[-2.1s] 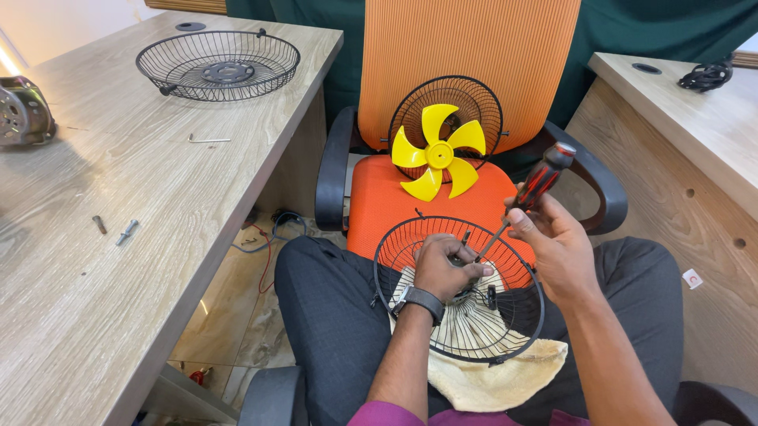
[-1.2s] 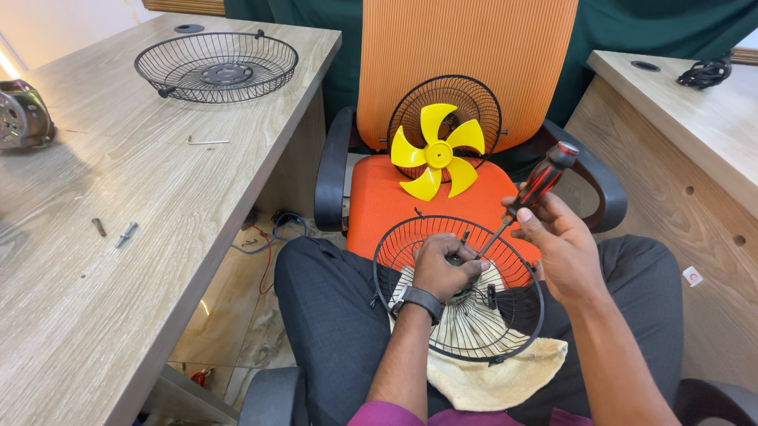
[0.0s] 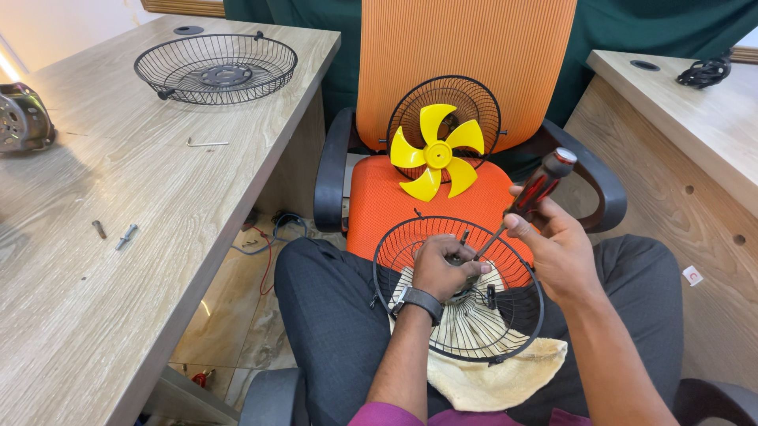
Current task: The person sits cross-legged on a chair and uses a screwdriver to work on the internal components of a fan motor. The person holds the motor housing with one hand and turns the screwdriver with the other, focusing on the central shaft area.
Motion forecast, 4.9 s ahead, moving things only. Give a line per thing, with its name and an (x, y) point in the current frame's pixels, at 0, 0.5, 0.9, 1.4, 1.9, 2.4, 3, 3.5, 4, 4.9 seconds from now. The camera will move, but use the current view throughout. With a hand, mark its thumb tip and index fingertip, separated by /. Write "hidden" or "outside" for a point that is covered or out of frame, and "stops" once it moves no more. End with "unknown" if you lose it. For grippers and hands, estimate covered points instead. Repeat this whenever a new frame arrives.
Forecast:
right hand: (511, 219)/(512, 192) (513, 217)/(515, 192) (505, 218)/(512, 189) (513, 217)/(519, 192) (513, 216)/(517, 190) (515, 215)/(517, 188) (521, 202)/(519, 177) (510, 209)/(520, 182) (502, 218)/(511, 182) (511, 218)/(523, 187)

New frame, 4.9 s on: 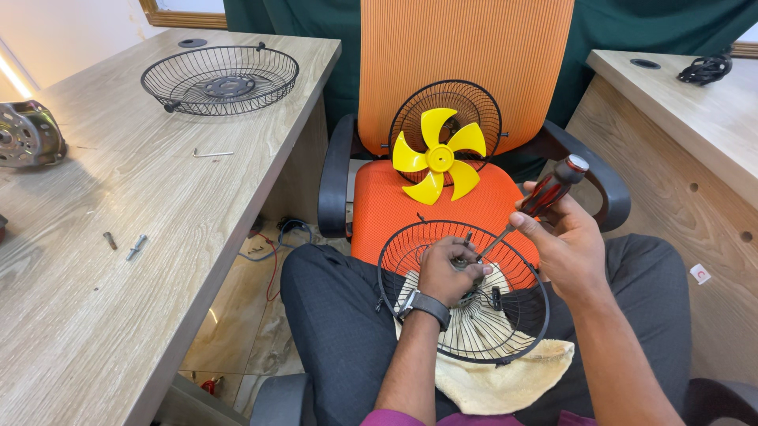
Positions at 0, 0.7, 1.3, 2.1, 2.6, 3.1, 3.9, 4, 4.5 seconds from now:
red and black screwdriver: (537, 201) (541, 201) (542, 200) (551, 201) stops
left hand: (489, 272)/(478, 261) (482, 272)/(477, 269) (482, 273)/(474, 268) (471, 262)/(467, 258) (466, 265)/(469, 254) (471, 268)/(471, 261) (471, 262)/(474, 258) (471, 263)/(474, 252) (475, 268)/(475, 261)
right hand: (514, 220)/(525, 190) (519, 220)/(530, 191) (521, 213)/(530, 190) (532, 211)/(553, 181) stops

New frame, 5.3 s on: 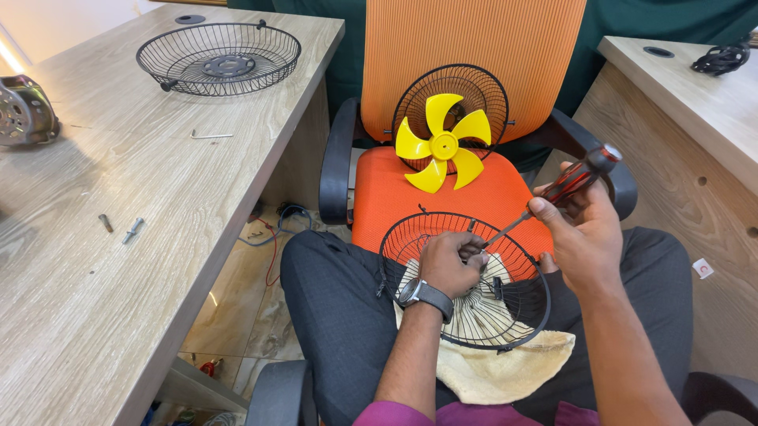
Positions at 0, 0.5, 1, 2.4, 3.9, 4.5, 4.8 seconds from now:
red and black screwdriver: (559, 191) (552, 189) (537, 178) (544, 184) (547, 182) (537, 179) (526, 179)
left hand: (484, 258)/(481, 247) (487, 253)/(480, 247) (497, 256)/(481, 248) (487, 246)/(490, 234) (496, 245)/(491, 235) stops
right hand: (535, 206)/(560, 169) (529, 201)/(548, 174) (522, 193)/(521, 175) (518, 202)/(529, 178) (528, 197)/(533, 173) (523, 202)/(522, 172) (509, 202)/(512, 178)

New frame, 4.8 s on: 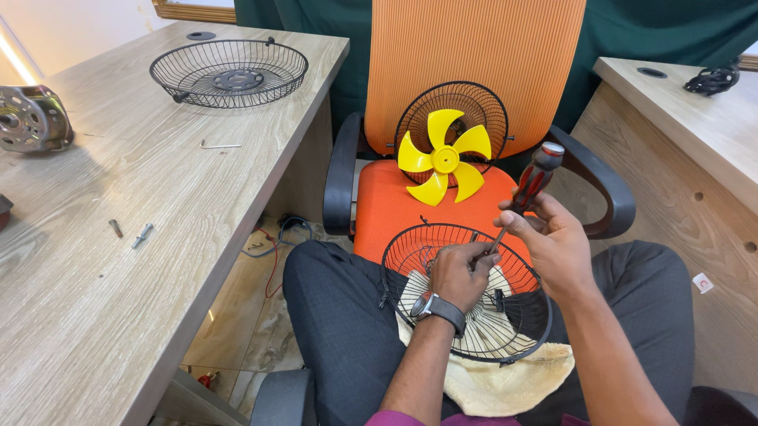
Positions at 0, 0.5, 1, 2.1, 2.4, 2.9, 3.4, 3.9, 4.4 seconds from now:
red and black screwdriver: (526, 194) (536, 193) (536, 196) (541, 196) (541, 198) (540, 195) (538, 202) stops
right hand: (509, 216)/(512, 193) (510, 212)/(517, 194) (507, 214)/(514, 196) (520, 210)/(523, 193) (517, 212)/(527, 191) (514, 217)/(529, 187) (518, 222)/(528, 189) (512, 224)/(525, 192) (514, 222)/(524, 199)

